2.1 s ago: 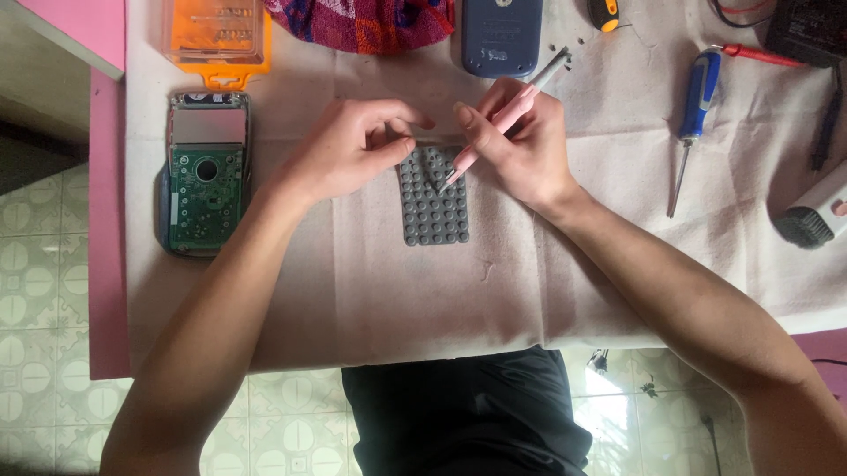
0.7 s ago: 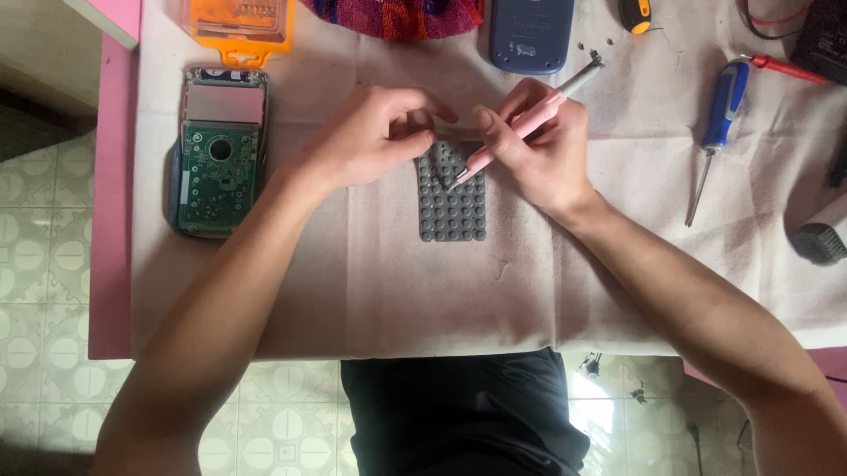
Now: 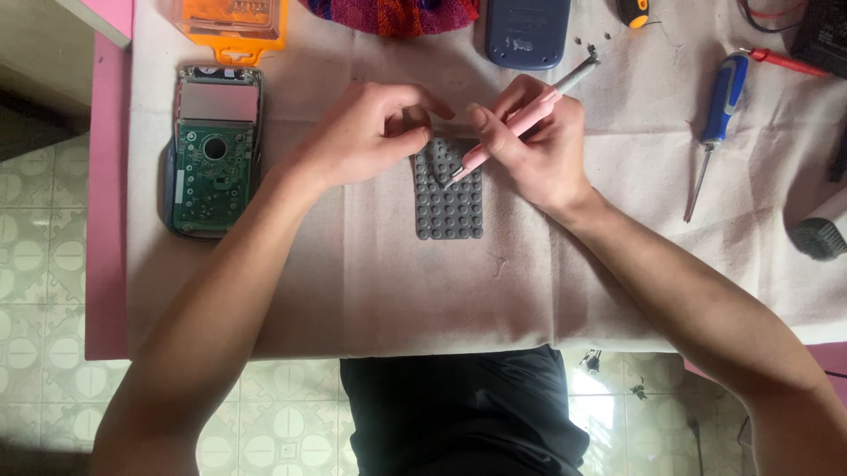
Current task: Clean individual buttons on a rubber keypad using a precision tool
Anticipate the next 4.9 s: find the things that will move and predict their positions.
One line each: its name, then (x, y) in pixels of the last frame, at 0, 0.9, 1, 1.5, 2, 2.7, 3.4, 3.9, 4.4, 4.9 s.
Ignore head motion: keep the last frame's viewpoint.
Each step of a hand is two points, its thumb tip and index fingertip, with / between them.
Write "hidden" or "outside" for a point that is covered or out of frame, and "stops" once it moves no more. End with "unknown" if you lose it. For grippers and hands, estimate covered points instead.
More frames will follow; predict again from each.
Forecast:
right hand: (474, 110)/(476, 146) (473, 109)/(469, 141) (472, 111)/(466, 143) (471, 110)/(471, 146) (472, 106)/(488, 132) (473, 107)/(468, 143) (480, 102)/(501, 112) (468, 116)/(486, 129) (461, 118)/(483, 132) (465, 117)/(483, 145)

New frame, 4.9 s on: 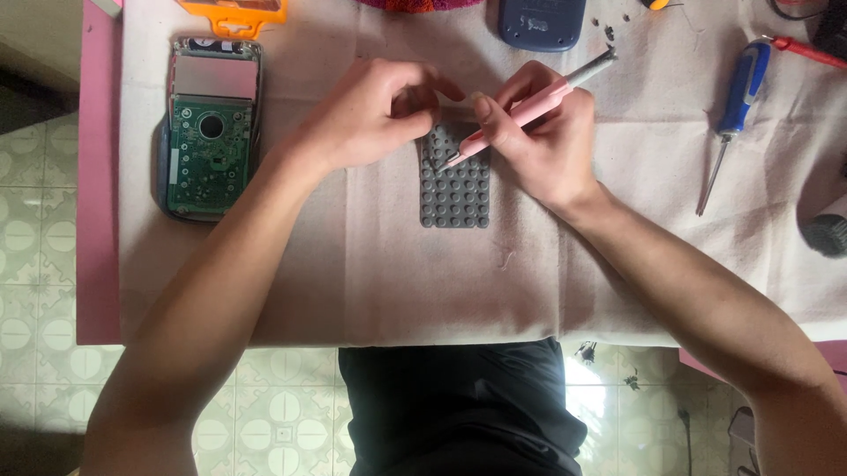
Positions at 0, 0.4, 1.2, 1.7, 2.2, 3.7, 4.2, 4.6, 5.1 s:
right hand: (477, 99)/(494, 129) (477, 97)/(485, 135) (478, 101)/(473, 131) (477, 101)/(493, 125) (478, 95)/(491, 125) (468, 106)/(488, 119) (468, 110)/(472, 135) (466, 105)/(487, 117) (469, 107)/(481, 130)

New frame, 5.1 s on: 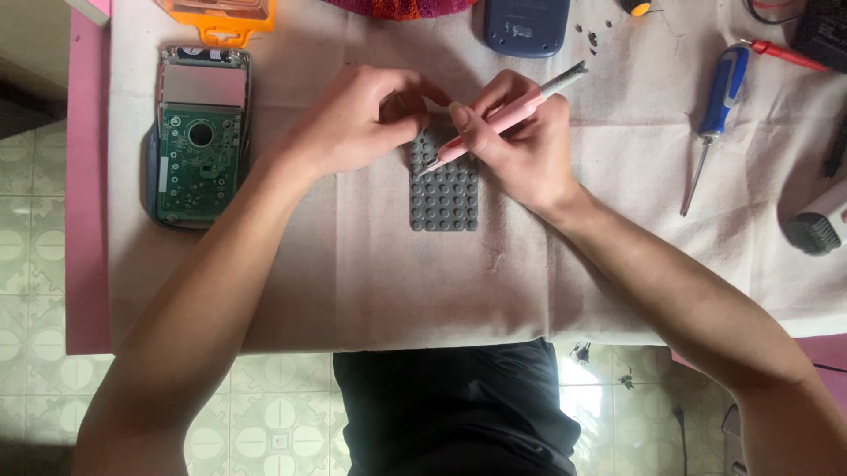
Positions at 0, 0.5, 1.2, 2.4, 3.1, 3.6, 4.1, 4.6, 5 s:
right hand: (456, 113)/(468, 135) (457, 112)/(453, 135) (458, 113)/(478, 126) (446, 129)/(440, 144) (447, 127)/(442, 143) (447, 128)/(443, 146) (448, 126)/(445, 139) (465, 107)/(478, 126) (458, 113)/(449, 140)

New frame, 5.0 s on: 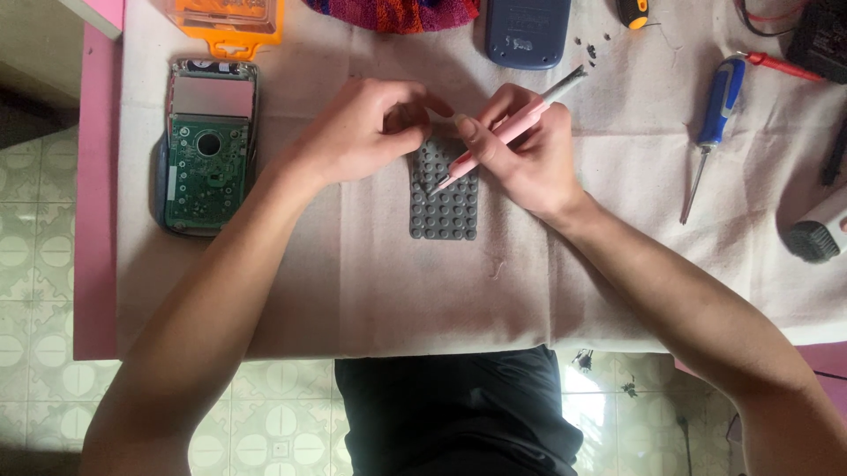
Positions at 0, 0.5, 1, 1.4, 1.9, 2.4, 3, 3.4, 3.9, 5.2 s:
left hand: (427, 133)/(451, 122) (430, 130)/(451, 124) (430, 131)/(451, 122) (429, 131)/(451, 123) (427, 131)/(454, 121) (441, 130)/(452, 122) (441, 131)/(454, 121) (430, 131)/(454, 114) (429, 133)/(449, 121) (420, 145)/(427, 142)
right hand: (460, 124)/(452, 150) (461, 120)/(456, 153) (460, 124)/(453, 152) (463, 120)/(458, 151) (458, 121)/(452, 150) (461, 120)/(458, 151) (460, 122)/(454, 152) (460, 115)/(472, 134) stops

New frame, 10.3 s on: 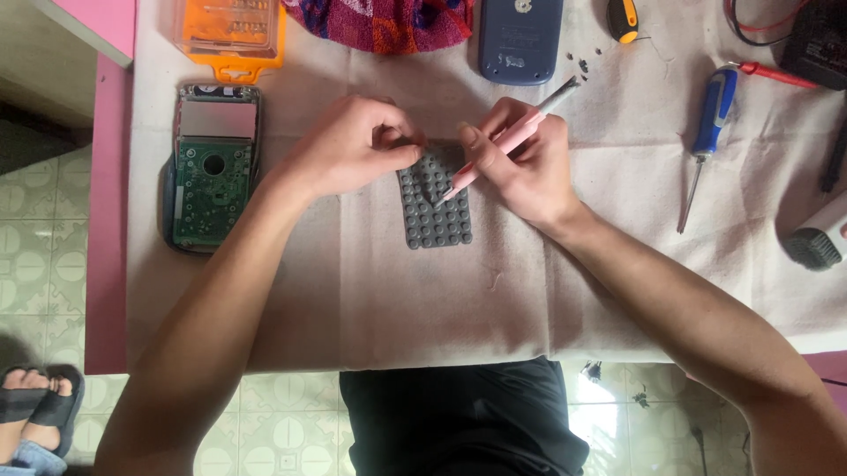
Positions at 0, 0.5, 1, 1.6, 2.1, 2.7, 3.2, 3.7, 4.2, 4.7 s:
pink and grey pen-style tool: (508, 140) (510, 141) (512, 139) (510, 143) (513, 140) (512, 139) (510, 141) (528, 131) (520, 134) (520, 135)

